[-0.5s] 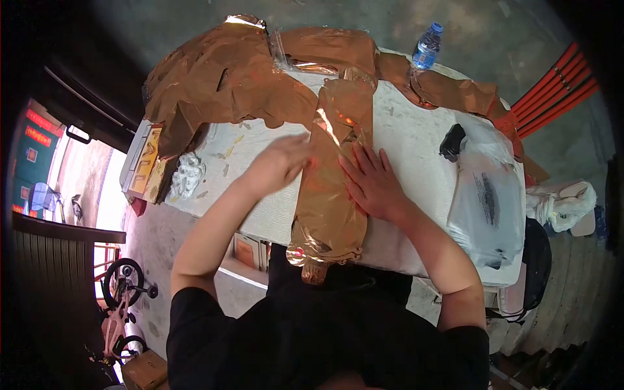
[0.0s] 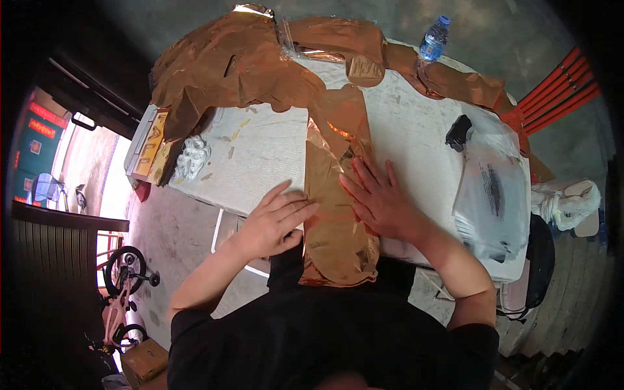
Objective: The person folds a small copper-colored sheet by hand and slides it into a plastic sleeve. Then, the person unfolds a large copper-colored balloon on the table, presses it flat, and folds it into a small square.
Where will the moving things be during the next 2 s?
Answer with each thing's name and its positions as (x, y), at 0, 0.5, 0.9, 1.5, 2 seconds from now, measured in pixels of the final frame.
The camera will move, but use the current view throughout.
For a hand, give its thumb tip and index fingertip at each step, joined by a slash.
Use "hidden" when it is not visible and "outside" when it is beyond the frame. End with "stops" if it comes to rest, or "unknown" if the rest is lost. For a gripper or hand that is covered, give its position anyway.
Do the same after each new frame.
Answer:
copper foil balloon: (338, 185) (339, 186) (340, 184) (343, 146) (345, 141)
left hand: (299, 234)/(317, 208) (309, 217)/(324, 208) (313, 205)/(321, 200) (322, 165)/(323, 163) (314, 171)/(311, 147)

